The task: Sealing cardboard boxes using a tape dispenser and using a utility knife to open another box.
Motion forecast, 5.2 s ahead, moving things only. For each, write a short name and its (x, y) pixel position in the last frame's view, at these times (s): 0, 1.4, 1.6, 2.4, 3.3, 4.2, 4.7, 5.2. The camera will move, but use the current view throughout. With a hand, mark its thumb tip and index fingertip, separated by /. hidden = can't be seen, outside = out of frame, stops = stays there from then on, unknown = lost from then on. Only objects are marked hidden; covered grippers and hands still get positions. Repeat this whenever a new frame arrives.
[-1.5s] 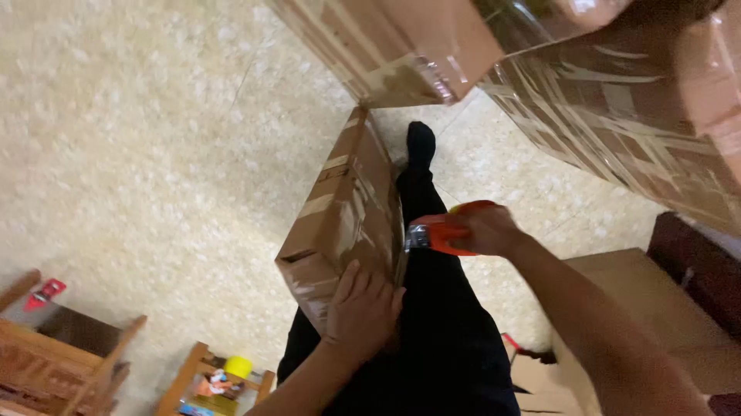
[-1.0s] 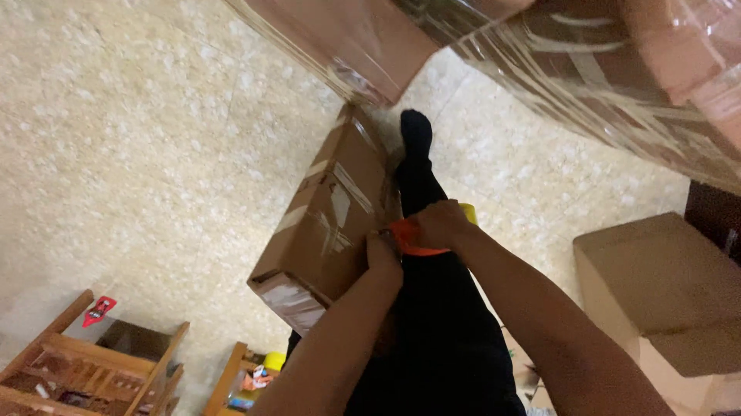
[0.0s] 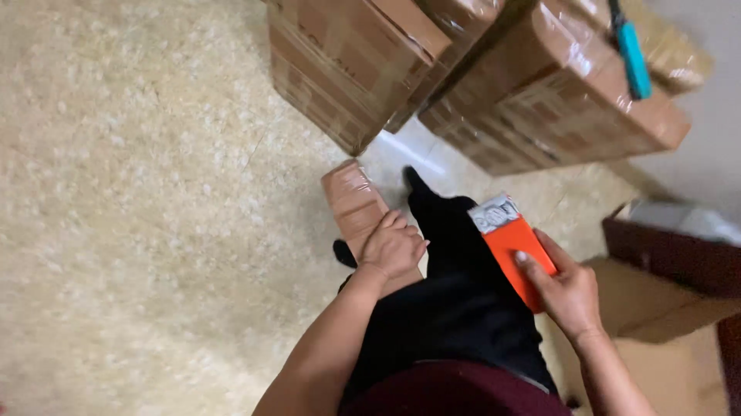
flat taped cardboard box: (366, 220) (409, 207) (409, 207) (397, 226) (349, 262) (324, 283) (336, 264) (378, 247)
orange tape dispenser: (515, 252) (493, 330) (466, 338) hidden (482, 291) (464, 282) (520, 270) (556, 307)
left hand: (426, 243)/(412, 245) (433, 306)/(442, 302) (371, 303)/(369, 297) (350, 235)/(337, 226) (418, 317)/(407, 309) (450, 329)/(435, 301) (427, 283)/(417, 256) (515, 241)/(493, 235)
right hand: (520, 261)/(538, 238) (510, 344)/(496, 308) (484, 353)/(478, 310) unknown

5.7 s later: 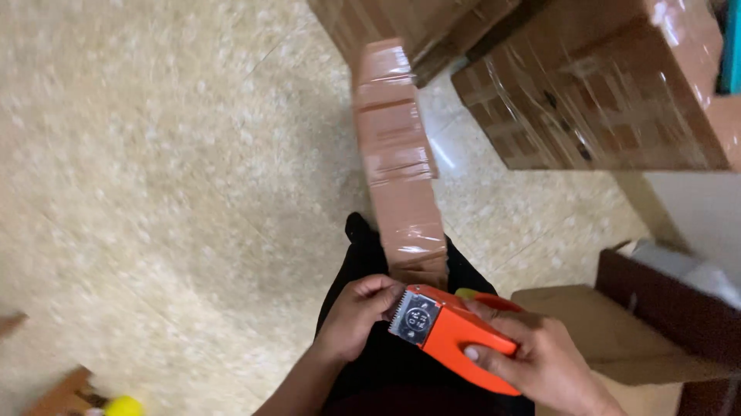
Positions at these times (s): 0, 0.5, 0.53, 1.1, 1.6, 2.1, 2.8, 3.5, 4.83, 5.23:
flat taped cardboard box: (396, 162) (396, 162) (396, 162) (391, 159) (342, 166) (329, 181) (416, 172) (370, 183) hidden (319, 234)
orange tape dispenser: (457, 335) (466, 320) (468, 316) (469, 307) (462, 305) (465, 295) (438, 251) (476, 238) (423, 282) (424, 300)
left hand: (396, 288)/(407, 294) (269, 250)/(269, 250) (273, 247)/(273, 245) (328, 218)/(324, 206) (403, 288)/(393, 260) (395, 294)/(386, 282) (414, 312)/(403, 297) (420, 271)/(406, 259) unknown
right hand: (472, 353)/(471, 304) (476, 337)/(483, 288) (480, 335)/(485, 285) (481, 322)/(479, 275) (474, 330)/(472, 284) (479, 319)/(466, 279) (433, 258)/(430, 245) (475, 232)/(476, 241) (429, 297)/(418, 269) (430, 314)/(427, 285)

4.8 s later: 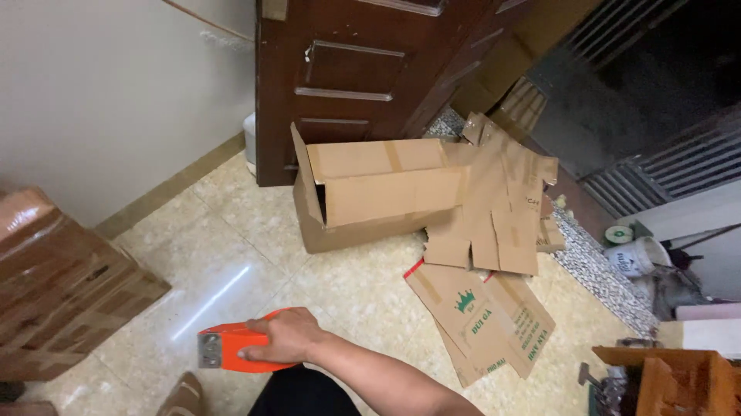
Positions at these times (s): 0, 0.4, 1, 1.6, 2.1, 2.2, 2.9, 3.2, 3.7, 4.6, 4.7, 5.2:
flat taped cardboard box: hidden outside (217, 352) (209, 322) (245, 302) (251, 297) (239, 302) (235, 303) (235, 303) (235, 303) (229, 306) (216, 336)
orange tape dispenser: (245, 346) (252, 359) (331, 256) (314, 250) (306, 279) (305, 286) (250, 407) outside (236, 411) outside outside (226, 410)
right hand: (244, 361)/(247, 330) (256, 370)/(256, 336) (334, 259)/(334, 224) (320, 257)/(316, 220) (307, 283)/(299, 249) (309, 291)/(298, 258) outside/(226, 387) outside/(215, 408) outside/(212, 393) outside outside outside/(199, 394)

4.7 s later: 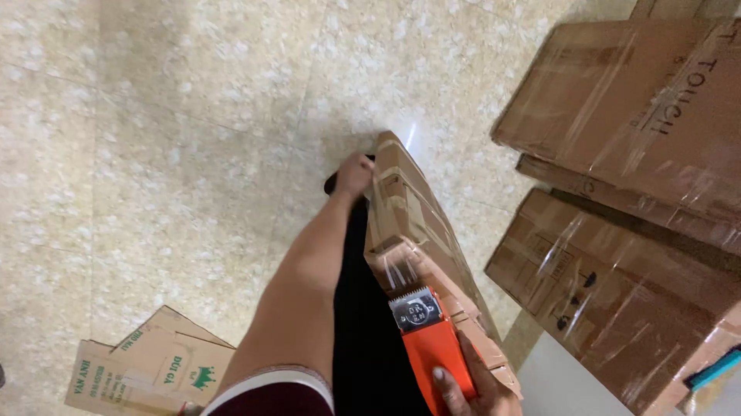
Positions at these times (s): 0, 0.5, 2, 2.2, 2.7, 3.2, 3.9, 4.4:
flat taped cardboard box: (428, 254) (434, 263) (516, 311) (521, 306) (525, 311) (551, 320) (549, 328) (522, 316)
orange tape dispenser: (435, 352) (428, 344) outside outside outside (556, 406) (525, 359) (511, 327)
left hand: (374, 164)/(371, 165) (407, 184)/(393, 179) (470, 236)/(456, 213) (471, 229)/(458, 212) (547, 362)/(554, 340) (553, 385)/(556, 360) (565, 415)/(568, 398) outside/(552, 413)
right hand: (442, 368)/(466, 330) (427, 356)/(457, 322) outside/(563, 391) outside/(586, 413) outside/(576, 400) outside/(565, 388) (521, 383)/(532, 350) (508, 346)/(515, 318)

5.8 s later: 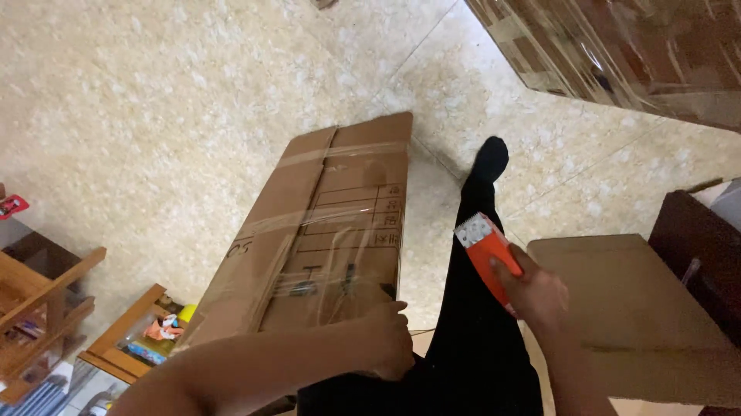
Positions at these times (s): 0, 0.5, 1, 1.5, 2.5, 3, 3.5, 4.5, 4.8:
flat taped cardboard box: (318, 248) (328, 255) (320, 248) (320, 248) (320, 248) (289, 238) (285, 231) (248, 215) (209, 188)
orange tape dispenser: (491, 259) (503, 296) (458, 307) (341, 226) (347, 202) (363, 199) (445, 220) (385, 181) (292, 182)
left hand: (400, 354)/(403, 348) (434, 264)/(433, 258) (402, 261)/(409, 267) (214, 219)/(219, 223) (178, 280)/(189, 273) (240, 296)/(233, 274) (225, 297)/(222, 278) (229, 273)/(188, 224) (172, 275)/(74, 265)
right hand: (494, 272)/(508, 253) (510, 303)/(520, 277) (475, 319)/(474, 283) (324, 214)/(349, 214) (323, 184)/(344, 193) (338, 183)/(359, 190) (429, 203)/(442, 220) (391, 139)/(377, 147) (280, 145)/(285, 156)

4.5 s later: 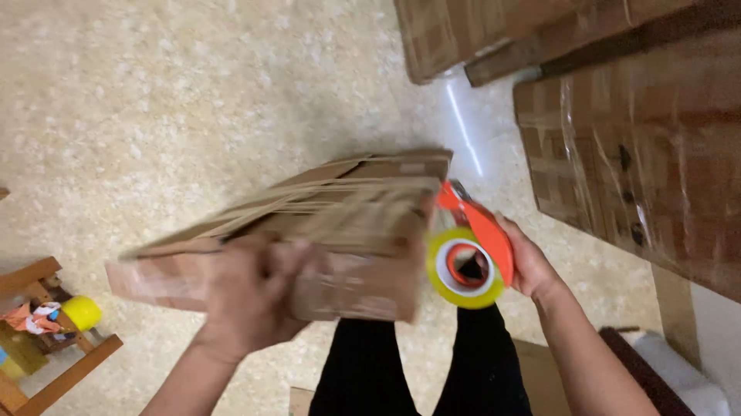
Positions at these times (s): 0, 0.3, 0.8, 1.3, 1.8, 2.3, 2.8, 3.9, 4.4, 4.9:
flat taped cardboard box: (313, 237) (263, 191) (184, 181) (157, 170) (164, 174) (175, 176) (188, 165) (197, 177) (246, 172) (296, 202)
orange tape dispenser: (469, 245) (372, 217) (332, 256) (330, 305) (296, 289) (303, 280) (307, 270) (424, 249) outside outside
left hand: (320, 306)/(318, 247) (219, 284)/(118, 248) (92, 194)/(9, 199) (20, 150)/outside (19, 128)/outside (47, 137)/outside (88, 139)/(1, 164) (122, 138)/(12, 161) (222, 136)/(111, 130) (296, 180)/(208, 143)
right hand: (494, 212)/(465, 210) (386, 181)/(374, 189) (346, 232)/(343, 243) (342, 282)/(338, 296) (295, 261)/(296, 279) (297, 248)/(297, 265) (300, 237)/(297, 252) (420, 251)/(449, 227) outside (412, 85)/(423, 77)

